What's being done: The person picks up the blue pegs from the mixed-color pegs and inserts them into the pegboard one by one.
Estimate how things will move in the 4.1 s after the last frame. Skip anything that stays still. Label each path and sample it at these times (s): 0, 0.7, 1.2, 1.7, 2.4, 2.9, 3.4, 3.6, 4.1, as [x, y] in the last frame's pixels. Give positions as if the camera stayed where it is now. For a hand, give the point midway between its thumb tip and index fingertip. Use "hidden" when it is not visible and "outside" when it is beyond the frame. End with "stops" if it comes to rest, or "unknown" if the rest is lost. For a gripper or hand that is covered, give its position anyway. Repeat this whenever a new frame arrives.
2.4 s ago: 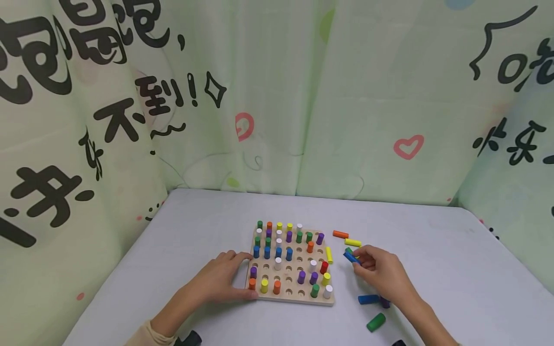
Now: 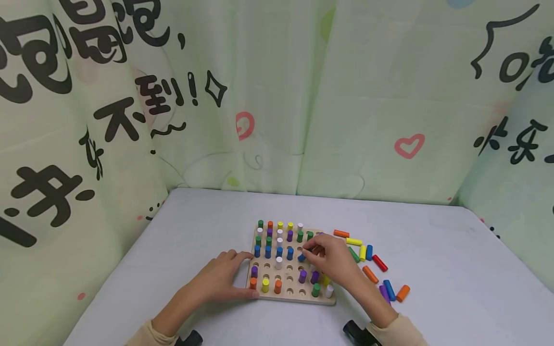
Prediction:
right hand: [310, 250] [307, 249] [321, 249] [342, 248] [365, 250] [371, 249] [373, 250] stops

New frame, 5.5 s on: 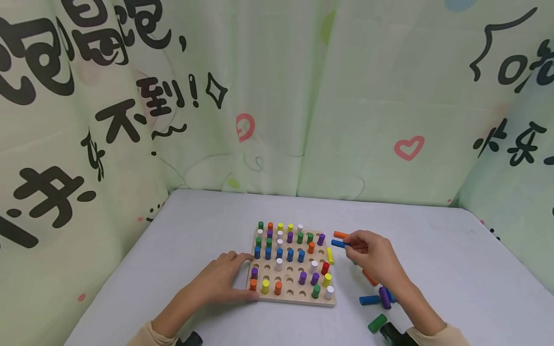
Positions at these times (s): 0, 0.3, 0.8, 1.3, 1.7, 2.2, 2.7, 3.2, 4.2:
blue peg: [338, 244] [331, 245] [320, 252] [313, 257] stops
right hand: [351, 246] [342, 243] [330, 246] [323, 249] [320, 249] [332, 254] [348, 263] [366, 281] [372, 293]

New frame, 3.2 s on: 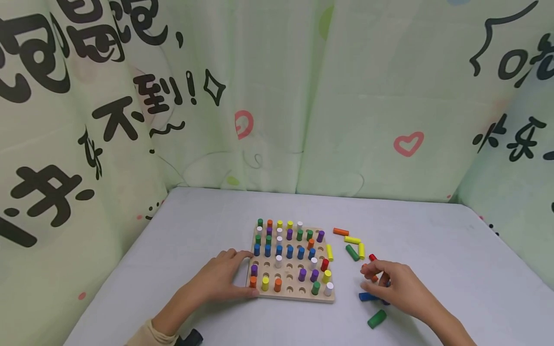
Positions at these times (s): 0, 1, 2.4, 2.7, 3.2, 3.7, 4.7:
blue peg: [369, 296] [368, 290] [342, 254] [337, 254] [328, 255] [324, 255] [323, 254]
right hand: [365, 278] [372, 289] [349, 255] [344, 252] [336, 250] [329, 250] [351, 261]

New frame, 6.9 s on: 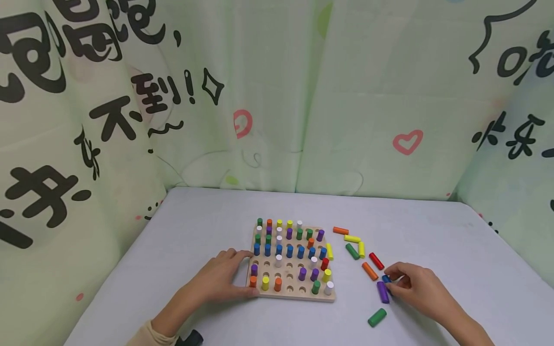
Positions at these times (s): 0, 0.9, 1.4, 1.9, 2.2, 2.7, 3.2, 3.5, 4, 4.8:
blue peg: [387, 282] [377, 270] [358, 262] [336, 259] [325, 256] [313, 251] [296, 252] [284, 255] [270, 255] [258, 259]
right hand: [389, 279] [379, 269] [361, 263] [341, 259] [330, 256] [318, 252] [303, 250] [294, 252] [281, 251] [267, 254]

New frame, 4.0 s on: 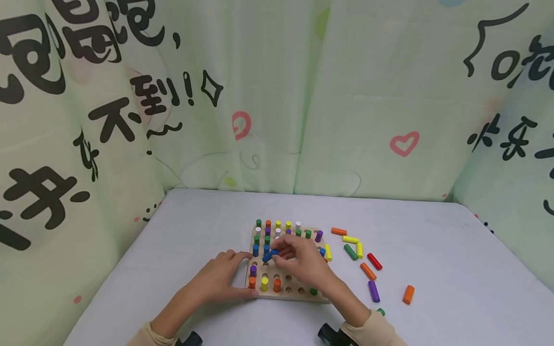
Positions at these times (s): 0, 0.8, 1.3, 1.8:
blue peg: [269, 256] [257, 260] [252, 256] [253, 257]
right hand: [280, 252] [266, 255] stops

